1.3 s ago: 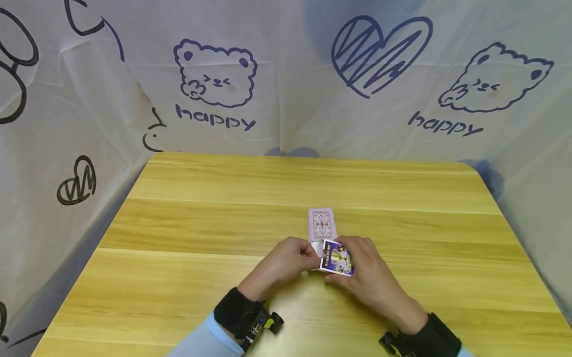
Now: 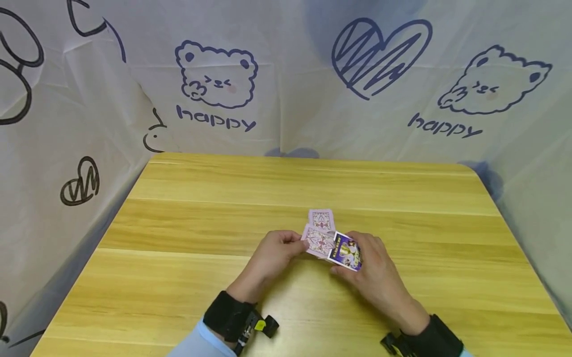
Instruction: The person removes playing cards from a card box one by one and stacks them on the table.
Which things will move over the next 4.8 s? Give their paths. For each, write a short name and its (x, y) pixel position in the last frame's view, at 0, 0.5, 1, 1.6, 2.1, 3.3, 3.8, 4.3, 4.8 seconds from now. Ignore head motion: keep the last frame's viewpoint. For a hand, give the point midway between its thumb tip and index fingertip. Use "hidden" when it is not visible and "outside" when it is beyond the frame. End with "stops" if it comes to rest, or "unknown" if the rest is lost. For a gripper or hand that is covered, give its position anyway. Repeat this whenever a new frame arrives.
pink-backed playing card: (318, 241) (306, 231) (301, 221) (320, 220) (321, 223) stops
left hand: (304, 242) (287, 224) (289, 204) (310, 203) (311, 206) (311, 208) (310, 215) (316, 252) (316, 257)

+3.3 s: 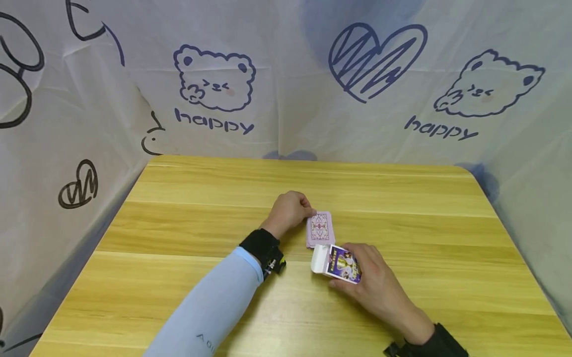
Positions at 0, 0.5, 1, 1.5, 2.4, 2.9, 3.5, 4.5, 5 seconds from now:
purple and white card box: (342, 264) (343, 255) (338, 254) (336, 257) (337, 259) (341, 255) (346, 249) (348, 254) (347, 255)
pink-backed playing card: hidden hidden hidden hidden (316, 255) (317, 248) (302, 222) (319, 220) (319, 223)
left hand: (309, 211) (308, 217) (314, 255) (314, 259) (307, 255) (306, 252) (281, 224) (309, 204) (310, 207)
right hand: (331, 261) (334, 253) (329, 252) (326, 255) (328, 256) (331, 253) (337, 248) (340, 251) (338, 252)

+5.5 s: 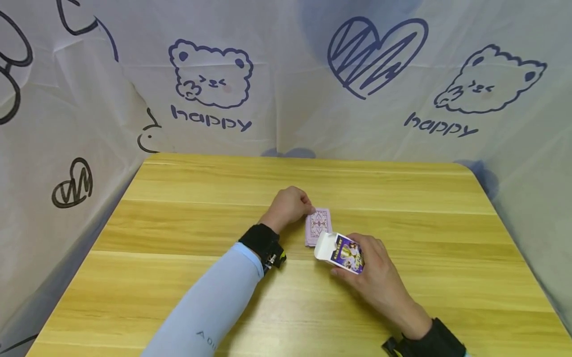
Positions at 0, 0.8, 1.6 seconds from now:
purple and white card box: (346, 253) (349, 246) (375, 218)
left hand: (308, 208) (306, 206) (261, 209)
right hand: (336, 251) (341, 242) (369, 218)

